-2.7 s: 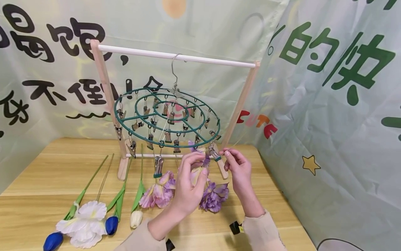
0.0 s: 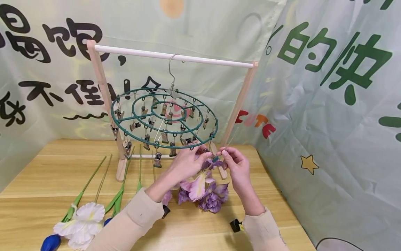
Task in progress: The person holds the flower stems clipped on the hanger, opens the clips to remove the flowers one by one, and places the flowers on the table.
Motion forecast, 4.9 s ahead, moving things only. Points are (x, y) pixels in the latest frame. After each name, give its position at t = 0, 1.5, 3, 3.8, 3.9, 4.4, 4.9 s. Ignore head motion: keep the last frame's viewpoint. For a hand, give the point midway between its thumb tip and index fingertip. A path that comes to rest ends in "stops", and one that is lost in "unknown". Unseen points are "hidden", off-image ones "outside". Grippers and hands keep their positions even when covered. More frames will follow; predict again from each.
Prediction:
pink iris flower: (198, 184) (227, 189) (244, 192) (233, 188) (233, 188) (232, 190) (235, 191)
left hand: (213, 153) (202, 153) (196, 161) (197, 167) (197, 167) (196, 168) (202, 167)
right hand: (225, 151) (247, 145) (233, 157) (223, 160) (222, 161) (221, 164) (223, 161)

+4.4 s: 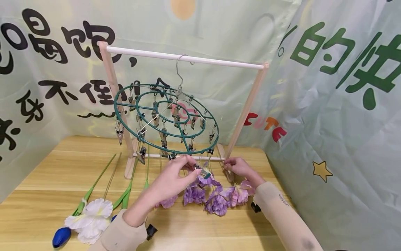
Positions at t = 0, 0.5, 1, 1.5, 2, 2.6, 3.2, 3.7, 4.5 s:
green round clip hanger: (167, 119) (169, 119) (170, 119) (171, 119) (170, 120) (180, 121) (180, 123) (170, 120) (174, 120)
purple iris flower: (207, 181) (207, 181) (207, 181) (207, 181) (207, 181) (207, 181) (207, 181) (207, 181) (207, 158)
left hand: (203, 170) (209, 169) (213, 169) (213, 168) (214, 169) (216, 169) (208, 166) (206, 163) (214, 161)
right hand: (228, 166) (230, 163) (233, 147) (229, 132) (225, 129) (235, 131) (236, 132) (230, 135) (242, 144)

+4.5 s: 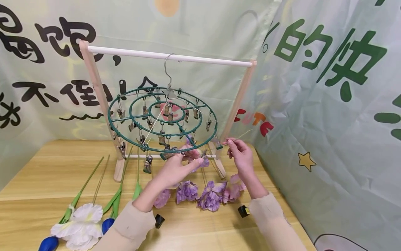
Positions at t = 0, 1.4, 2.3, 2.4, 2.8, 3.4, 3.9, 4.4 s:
purple iris flower: (196, 155) (210, 168) (207, 170) (207, 171) (206, 170) (207, 170) (211, 170) (222, 170)
left hand: (204, 158) (217, 140) (214, 139) (214, 139) (213, 139) (213, 138) (212, 138) (210, 140)
right hand: (231, 140) (231, 133) (228, 138) (228, 138) (228, 138) (228, 138) (231, 137) (242, 133)

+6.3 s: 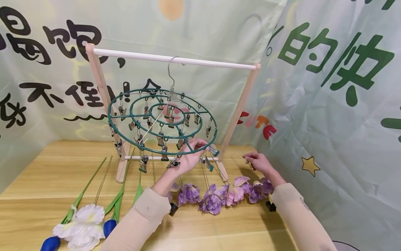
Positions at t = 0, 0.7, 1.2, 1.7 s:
purple iris flower: (259, 190) (250, 191) (251, 192) (253, 192)
right hand: (249, 157) (240, 164) (239, 167) unknown

